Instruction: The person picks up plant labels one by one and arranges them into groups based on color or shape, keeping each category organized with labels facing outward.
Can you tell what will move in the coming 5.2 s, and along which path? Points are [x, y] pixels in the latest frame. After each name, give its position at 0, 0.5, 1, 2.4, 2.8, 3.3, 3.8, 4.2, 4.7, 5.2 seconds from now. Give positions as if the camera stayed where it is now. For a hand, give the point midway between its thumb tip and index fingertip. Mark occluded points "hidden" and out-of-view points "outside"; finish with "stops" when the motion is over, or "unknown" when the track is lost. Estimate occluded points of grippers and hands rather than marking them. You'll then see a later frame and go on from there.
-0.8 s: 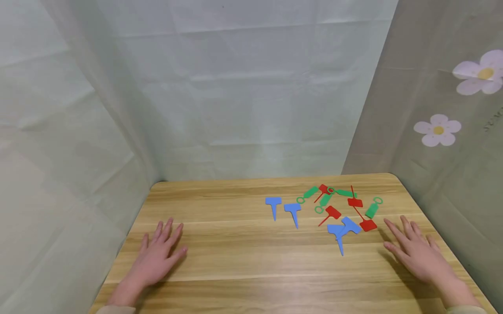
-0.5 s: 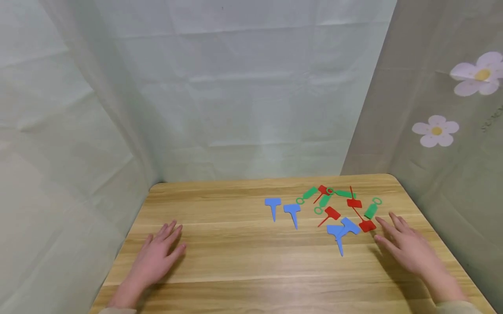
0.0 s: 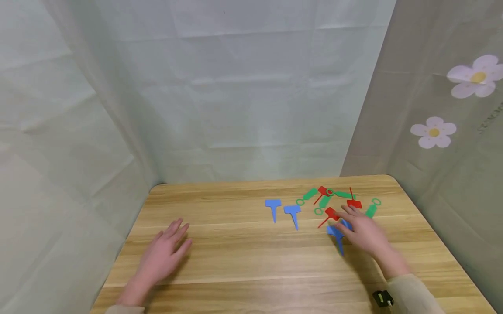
right hand: [326, 219] [289, 210] [272, 205] [267, 207] [267, 207] [268, 205] [267, 210] [265, 208] [260, 205] [265, 205]

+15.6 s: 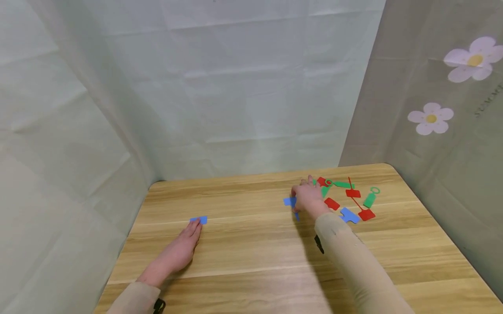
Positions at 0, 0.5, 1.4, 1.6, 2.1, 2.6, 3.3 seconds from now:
blue T-shaped plant label: [291, 203] [291, 203] [293, 204] [292, 207] [289, 207] [278, 206] [257, 214]
right hand: [285, 205] [285, 205] [287, 206] [287, 204] [285, 202] [275, 202] [252, 207]

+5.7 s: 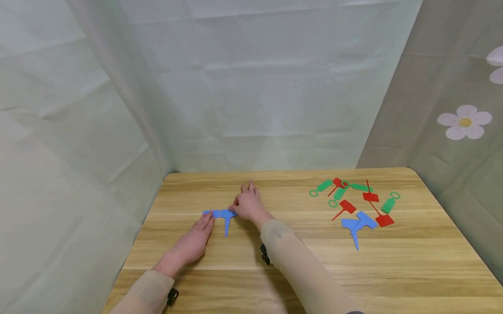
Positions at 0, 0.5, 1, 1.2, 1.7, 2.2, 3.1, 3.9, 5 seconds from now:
left hand: [198, 227] [198, 227] [199, 228] [199, 227] [199, 226] [201, 226] [216, 222] [221, 225] [221, 225]
right hand: [223, 211] [223, 211] [224, 211] [224, 211] [225, 207] [226, 205] [245, 199] [265, 202] [288, 200]

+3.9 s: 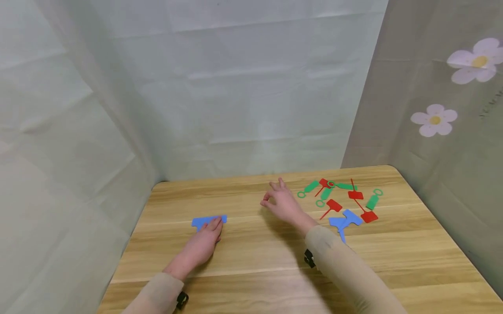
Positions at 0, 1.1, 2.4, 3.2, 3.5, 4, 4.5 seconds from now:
right hand: [254, 204] [277, 202] [324, 205] [347, 212] [347, 217] [345, 218] [343, 221]

